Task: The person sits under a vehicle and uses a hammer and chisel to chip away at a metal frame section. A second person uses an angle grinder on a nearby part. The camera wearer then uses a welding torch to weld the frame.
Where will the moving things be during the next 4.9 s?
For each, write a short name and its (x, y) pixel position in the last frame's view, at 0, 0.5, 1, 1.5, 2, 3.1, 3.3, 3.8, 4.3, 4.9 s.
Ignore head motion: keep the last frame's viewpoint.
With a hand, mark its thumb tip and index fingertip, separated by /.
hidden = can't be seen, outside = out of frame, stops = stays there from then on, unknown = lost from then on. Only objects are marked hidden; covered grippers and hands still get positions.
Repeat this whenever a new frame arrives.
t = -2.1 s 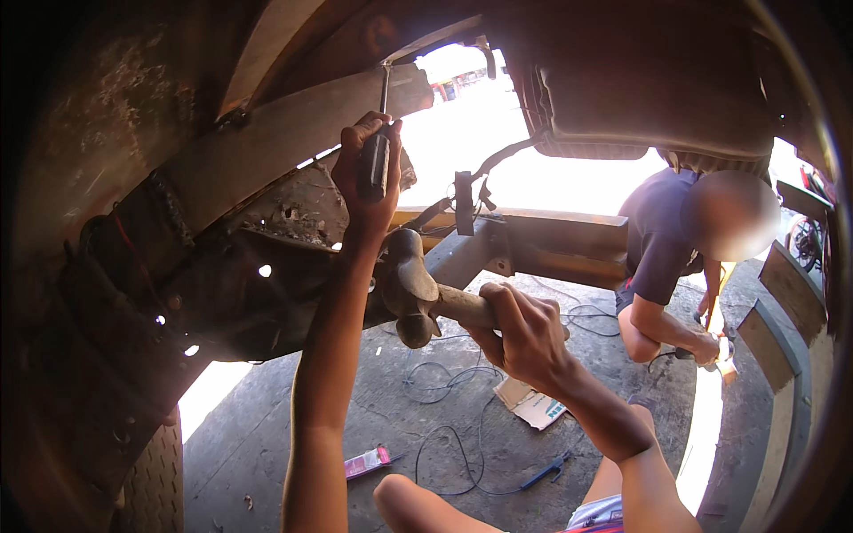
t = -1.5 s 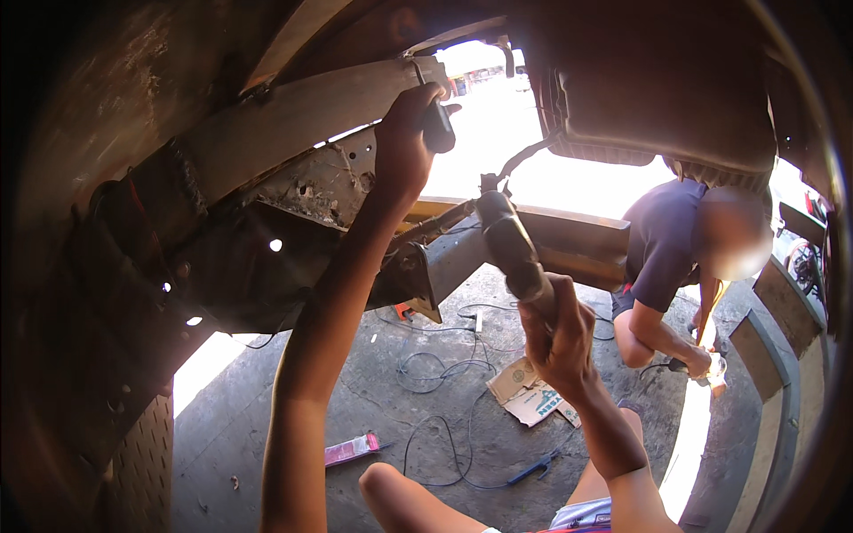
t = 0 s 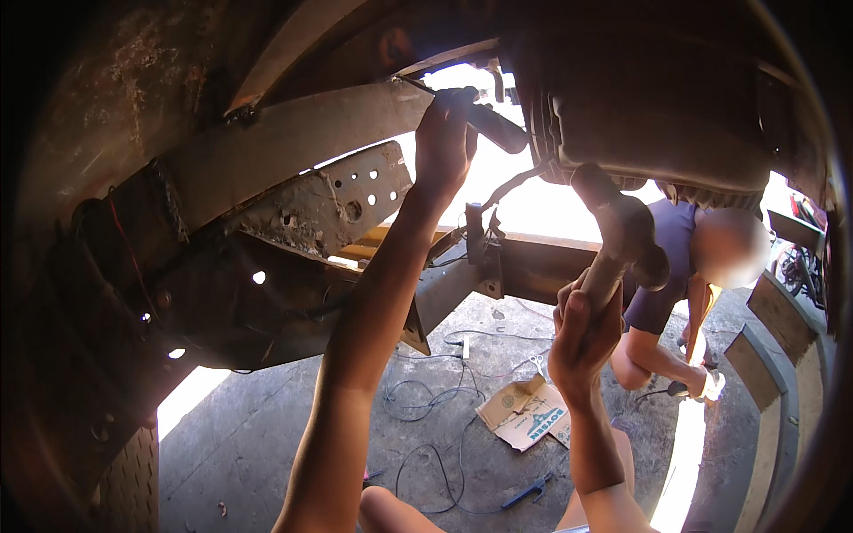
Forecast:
ball-peen hammer: (609, 264) (551, 199) (574, 230) (618, 263) (605, 264) (552, 221) (566, 241) (580, 264) (534, 221) (573, 259)
black-handled screwdriver used as chisel: (467, 109) (463, 106) (460, 112) (461, 110) (455, 106) (460, 108) (460, 110) (460, 113) (450, 109) (475, 125)
left hand: (471, 115)/(474, 91) (474, 110)/(473, 89) (472, 119)/(473, 92) (475, 114)/(471, 92) (475, 107)/(465, 91) (476, 114)/(470, 94) (478, 115)/(470, 97) (476, 114)/(468, 97) (471, 114)/(463, 93) (489, 130)/(489, 113)
right hand: (563, 286)/(578, 258) (526, 238)/(532, 234) (530, 263)/(537, 257) (572, 283)/(566, 281) (560, 278)/(557, 282) (519, 248)/(520, 248) (524, 263)/(532, 257) (537, 285)/(546, 268) (511, 254)/(517, 257) (534, 277)/(535, 273)

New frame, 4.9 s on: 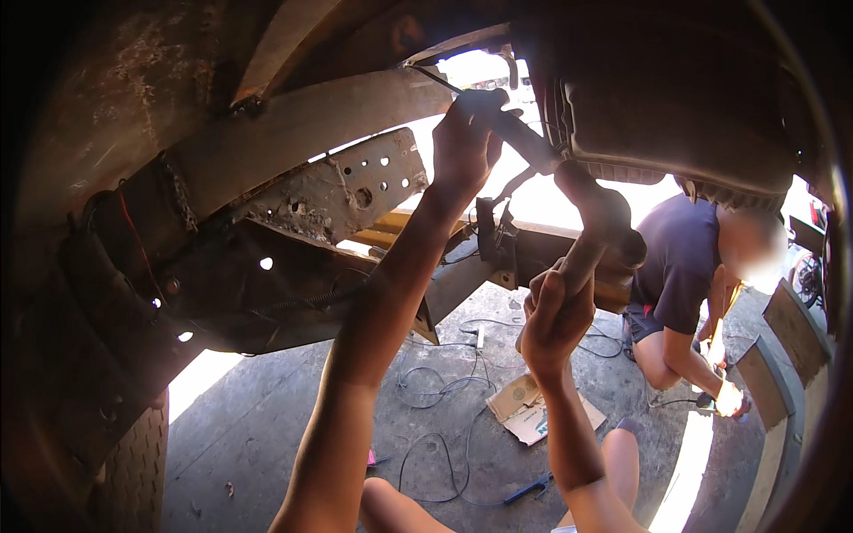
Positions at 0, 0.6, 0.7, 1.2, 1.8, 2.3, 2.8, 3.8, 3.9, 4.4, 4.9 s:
ball-peen hammer: (585, 253) (585, 267) (584, 268) (589, 275) (568, 206) (544, 214) (595, 264) (599, 260) (609, 265) (531, 209) (587, 261)
black-handled screwdriver used as chisel: (486, 112) (478, 106) (476, 104) (475, 102) (473, 98) (470, 100) (474, 103) (477, 104) (478, 104) (463, 99) (478, 107)
left hand: (502, 117)/(500, 99) (493, 108)/(490, 88) (491, 107)/(489, 87) (490, 104)/(485, 85) (491, 102)/(483, 79) (490, 101)/(481, 82) (485, 108)/(485, 84) (486, 107)/(489, 82) (486, 108)/(488, 81) (478, 101)/(475, 81) (485, 112)/(491, 87)
right hand: (543, 271)/(546, 266) (541, 287)/(550, 269) (541, 288)/(549, 272) (549, 286)/(549, 291) (527, 235)/(529, 239) (520, 239)/(522, 245) (554, 273)/(549, 279) (566, 267)/(554, 275) (570, 274)/(555, 268) (509, 241)/(513, 249) (549, 272)/(543, 278)

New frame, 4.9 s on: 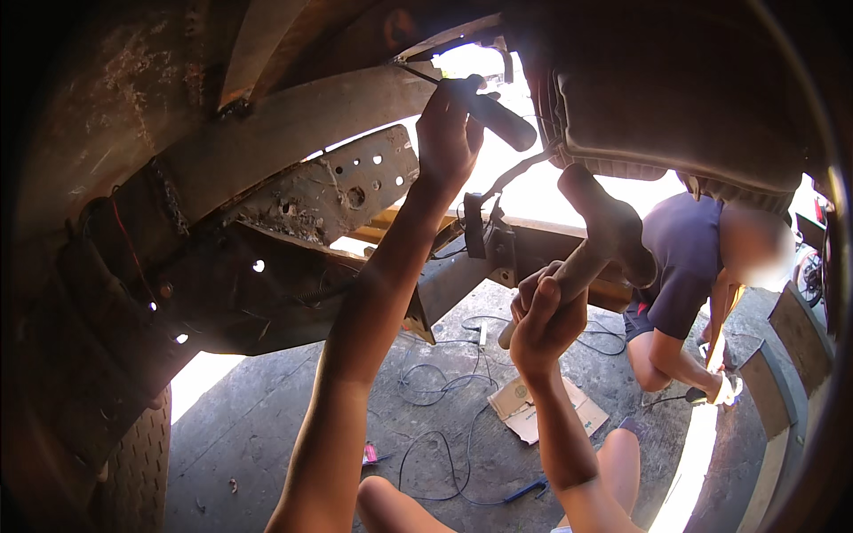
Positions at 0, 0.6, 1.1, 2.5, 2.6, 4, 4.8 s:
ball-peen hammer: (585, 261) (611, 290) (603, 282) (528, 212) (530, 209) (549, 414) (529, 505)
black-handled screwdriver used as chisel: (471, 101) (470, 100) (471, 99) (470, 103) (470, 103) (467, 101) (319, 493)
left hand: (479, 106)/(484, 81) (478, 101)/(485, 80) (481, 109)/(481, 83) (491, 111)/(485, 90) (490, 112)/(484, 90) (495, 100)/(484, 83) outside/(276, 524)
right hand: (544, 273)/(539, 278) (563, 299)/(550, 294) (552, 268)/(537, 271) (498, 229)/(507, 243) (503, 233)/(509, 247) (520, 416)/(530, 412) (532, 516)/(530, 508)

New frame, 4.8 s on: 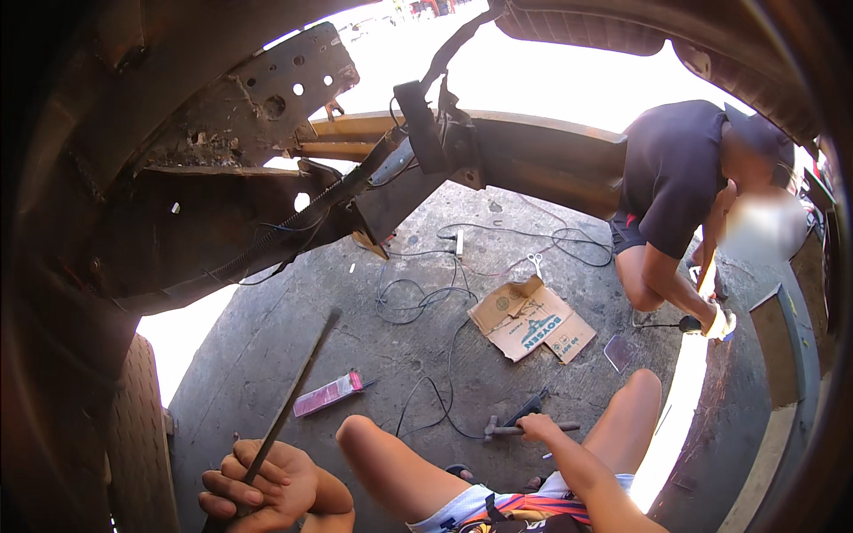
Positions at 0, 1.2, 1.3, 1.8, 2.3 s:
black-handled screwdriver used as chisel: (261, 456) (468, 412) (468, 412) (475, 408) (461, 415)
blue welding electrode holder with cable: (524, 410) (503, 397) (504, 399) (500, 408) (445, 381)
left hand: outside/(229, 494) (438, 417)/(433, 416) (432, 415)/(428, 415) (477, 417)/(472, 412) (462, 403)/(452, 401)
right hand: (522, 440)/(520, 430) (520, 412)/(522, 402) (516, 409)/(518, 401) (510, 411)/(521, 403) (481, 383)/(478, 372)

